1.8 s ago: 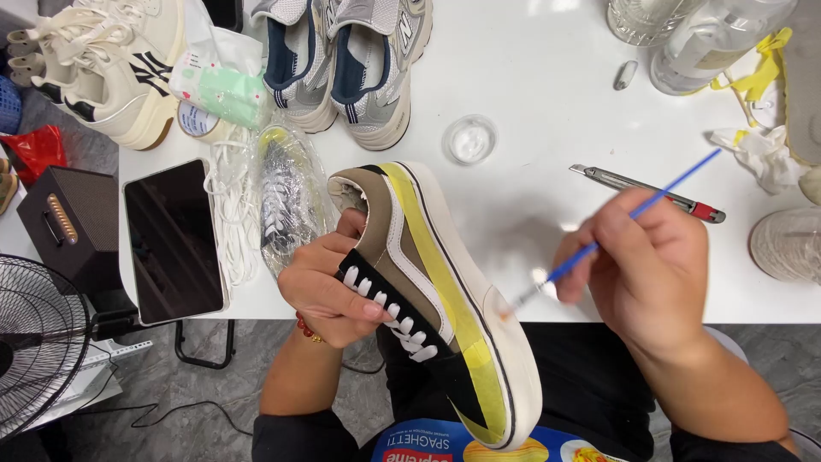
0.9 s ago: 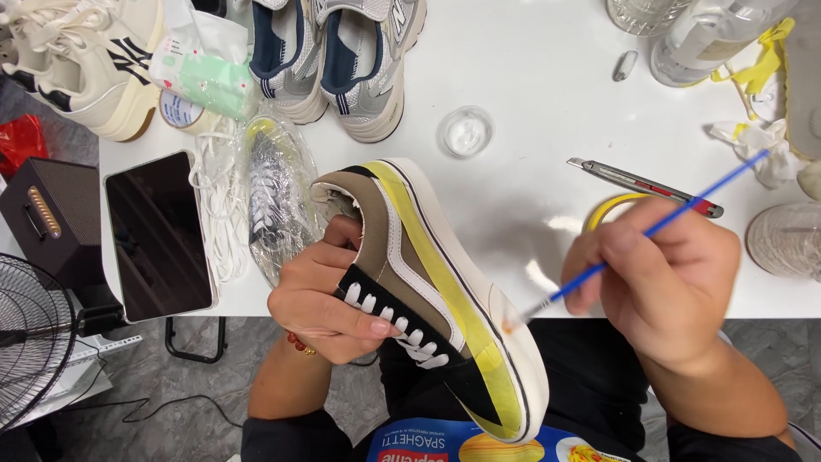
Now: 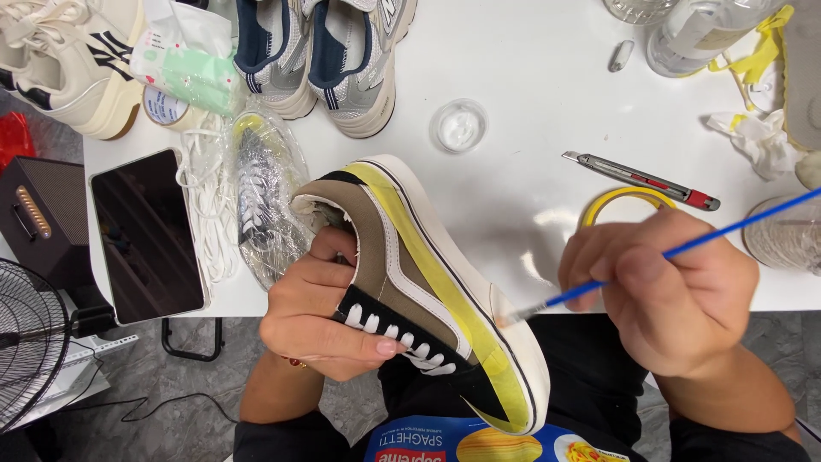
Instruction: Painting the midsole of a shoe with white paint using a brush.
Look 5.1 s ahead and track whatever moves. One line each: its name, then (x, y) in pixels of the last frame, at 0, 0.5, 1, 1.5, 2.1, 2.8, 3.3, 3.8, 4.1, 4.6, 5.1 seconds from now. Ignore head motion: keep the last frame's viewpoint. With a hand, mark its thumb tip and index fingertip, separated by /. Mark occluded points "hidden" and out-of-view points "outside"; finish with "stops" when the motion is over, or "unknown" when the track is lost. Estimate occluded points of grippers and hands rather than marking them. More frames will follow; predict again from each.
brown and black sneaker with yellow tape: (423, 290) (422, 278) (415, 274) (407, 265) (407, 260) (404, 253) (407, 255) (403, 258) (403, 260) (405, 281) (408, 285)
blue paintbrush: (665, 255) (672, 349) (666, 368) (686, 337) (691, 337) (704, 344) (709, 319) (695, 266) (701, 275) (655, 207) (619, 190)
left hand: (407, 345)/(394, 348) (407, 334)/(387, 342) (405, 327)/(388, 340) (395, 315)/(380, 324) (402, 309)/(384, 328) (386, 283)/(377, 300) (395, 291)/(385, 305) (404, 302)/(391, 317) (408, 308)/(392, 325) (406, 342)/(394, 358) (414, 359)/(402, 371)
right hand: (639, 258)/(619, 277) (691, 364)/(638, 343) (675, 394)/(632, 358) (678, 345)/(654, 354) (666, 316)/(654, 337) (723, 326)/(688, 337) (713, 292)/(684, 296) (658, 235)/(637, 263) (665, 249)/(650, 290) (630, 182)/(618, 232) (587, 170)/(582, 212)

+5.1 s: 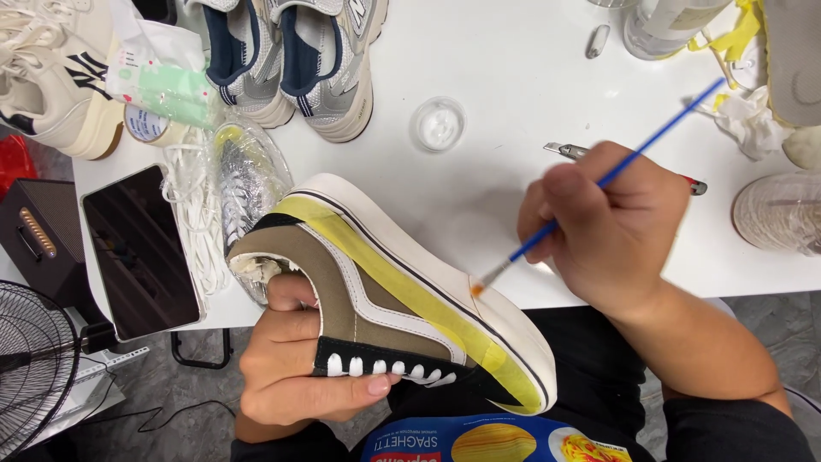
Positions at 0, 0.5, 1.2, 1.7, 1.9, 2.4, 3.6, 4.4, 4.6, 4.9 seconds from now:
brown and black sneaker with yellow tape: (391, 295) (391, 304) (406, 318) (394, 315) (387, 323) (370, 317) (359, 303) (375, 326) (368, 308) (372, 296)
blue paintbrush: (599, 186) (627, 219) (549, 236) (557, 256) (548, 193) (534, 230) (563, 282) (563, 222) (616, 307) (615, 331)
left hand: (400, 369)/(387, 383) (363, 361)/(347, 372) (379, 354)/(348, 366) (342, 323)/(318, 341) (340, 338)/(306, 346) (301, 316)/(289, 318) (292, 303)/(280, 299) (311, 339)/(294, 334) (305, 315)/(289, 313) (310, 300)/(292, 293)
right hand: (565, 168)/(564, 210) (617, 188)/(611, 240) (528, 217)/(527, 252) (534, 236)/(530, 269) (529, 172)/(522, 213) (520, 197)/(517, 238) (553, 248)/(542, 287) (565, 186)/(546, 223) (603, 293)/(581, 320) (586, 327)/(564, 347)

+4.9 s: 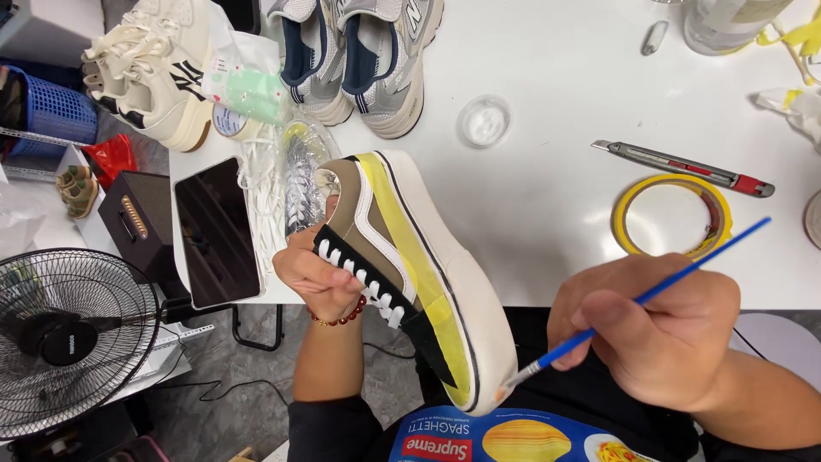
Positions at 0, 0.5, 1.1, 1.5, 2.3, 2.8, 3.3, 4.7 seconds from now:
brown and black sneaker with yellow tape: (413, 280) (419, 271) (424, 274) (421, 264) (416, 263) (417, 281) (424, 303) (435, 304)
blue paintbrush: (634, 305) (671, 369) (682, 318) (693, 340) (701, 338) (667, 252) (584, 210) (590, 221)
left hand: (360, 278)/(345, 272) (361, 270)/(347, 262) (368, 272)/(352, 266) (362, 263)/(349, 253) (353, 261)/(341, 256) (354, 281)/(341, 275) (372, 308)/(356, 301) (408, 350)/(393, 356)
right hand: (603, 299)/(585, 322) (665, 362)/(640, 360) (688, 309)/(643, 316) (718, 336)/(674, 343) (688, 337)/(646, 336) (678, 230)/(630, 270) (567, 184)/(564, 221) (579, 185)/(576, 232)

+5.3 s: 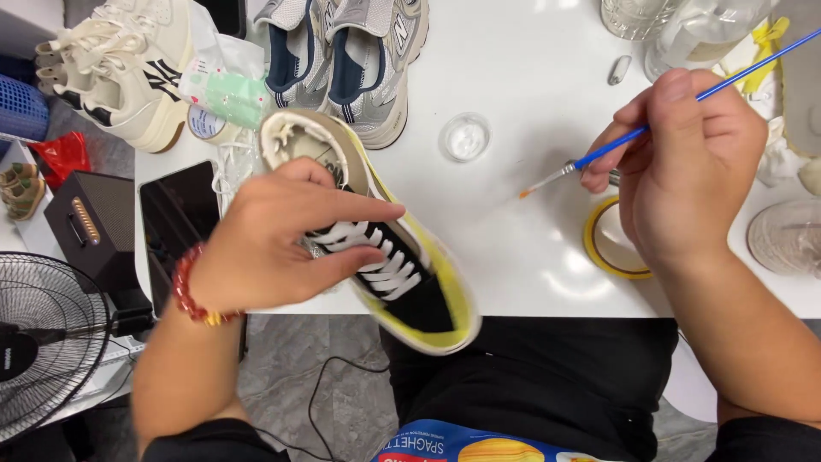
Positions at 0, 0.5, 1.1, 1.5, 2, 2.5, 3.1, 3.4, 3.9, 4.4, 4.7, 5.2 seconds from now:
brown and black sneaker with yellow tape: (377, 241) (407, 212) (390, 218) (395, 231) (402, 238) (403, 245) (396, 244) (392, 243) (393, 237) (391, 230) stops
blue paintbrush: (672, 112) (568, 105) (507, 135) (524, 125) (569, 89) (555, 220) (541, 235) (537, 247) (526, 254) (513, 265) (517, 264) (528, 248)
left hand: (381, 258)/(392, 213) (415, 182)/(408, 120) (353, 227)/(338, 224) (355, 243)/(339, 235) (352, 226)/(338, 221) (355, 227)/(337, 220) (349, 237)/(337, 231) (356, 240)/(342, 238) (358, 245)/(344, 245) (362, 246)/(346, 245) stops
right hand: (684, 80)/(638, 131) (545, 102)/(536, 114) (493, 142)/(500, 138) (508, 127)/(514, 128) (566, 74)/(559, 95) (541, 223)/(540, 214) (535, 233)/(528, 222) (532, 245)/(526, 235) (529, 258)/(516, 246) (521, 266)/(505, 255) (519, 266)/(507, 258) (525, 259)/(512, 248)

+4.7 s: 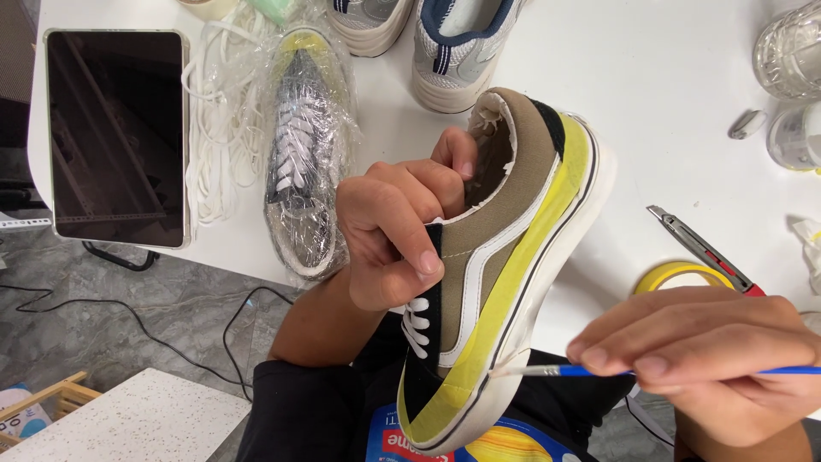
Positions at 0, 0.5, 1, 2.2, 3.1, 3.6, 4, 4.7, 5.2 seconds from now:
brown and black sneaker with yellow tape: (499, 267) (496, 263) (501, 263) (499, 266) (474, 275) (479, 281) stops
blue paintbrush: (659, 370) (674, 350) (686, 346) (719, 289) (714, 375) (698, 298) (717, 283) (697, 370) (666, 409)
left hand: (438, 265)/(427, 269) (435, 264)/(424, 268) (438, 264)/(424, 265) (429, 254)/(408, 249) (405, 236)/(389, 227) (406, 238)/(390, 232) (413, 249)/(397, 240) stops
right hand: (655, 369)/(649, 359) (656, 356)/(654, 343) (683, 347)/(681, 335) (698, 294)/(697, 283) (701, 359)/(697, 354) (655, 292)/(651, 285) (675, 276)/(666, 270) (658, 335)/(679, 330) (628, 376)/(643, 377)

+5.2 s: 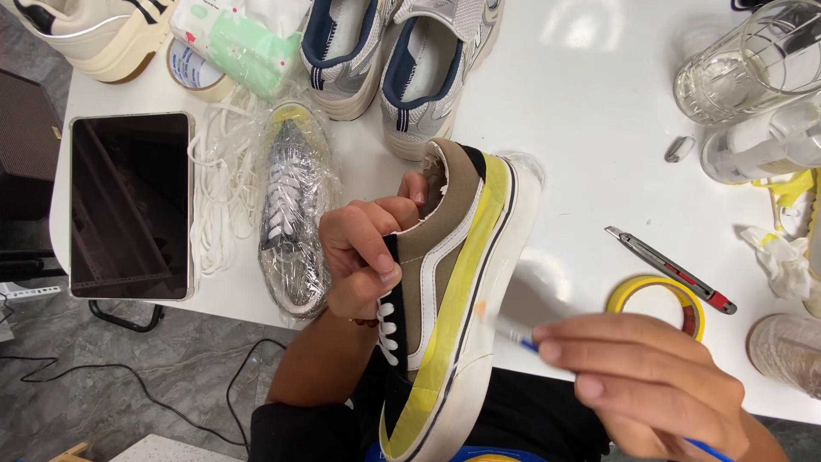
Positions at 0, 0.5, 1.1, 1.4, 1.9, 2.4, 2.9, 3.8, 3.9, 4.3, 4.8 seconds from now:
blue paintbrush: (616, 391) (615, 409) (630, 333) (630, 335) (624, 346) (623, 344) (617, 340) (628, 317) (624, 320) (636, 303) (648, 312)
left hand: (395, 271)/(380, 262) (398, 267)/(385, 261) (403, 275)/(390, 269) (408, 272)/(395, 269) (408, 272)/(395, 270) (409, 272)/(397, 270) (413, 273)/(400, 271) (411, 269)/(399, 267) (411, 270)/(399, 267) (402, 268)/(387, 264) (405, 271)/(390, 264)
right hand: (586, 367)/(592, 364) (606, 398)/(606, 385) (619, 333)/(614, 322) (620, 333)/(616, 322) (614, 337)/(608, 332) (609, 341)/(610, 336) (601, 336)/(602, 331) (613, 312)/(613, 306) (608, 319)/(605, 315) (608, 303)/(603, 295) (639, 299)/(633, 288)

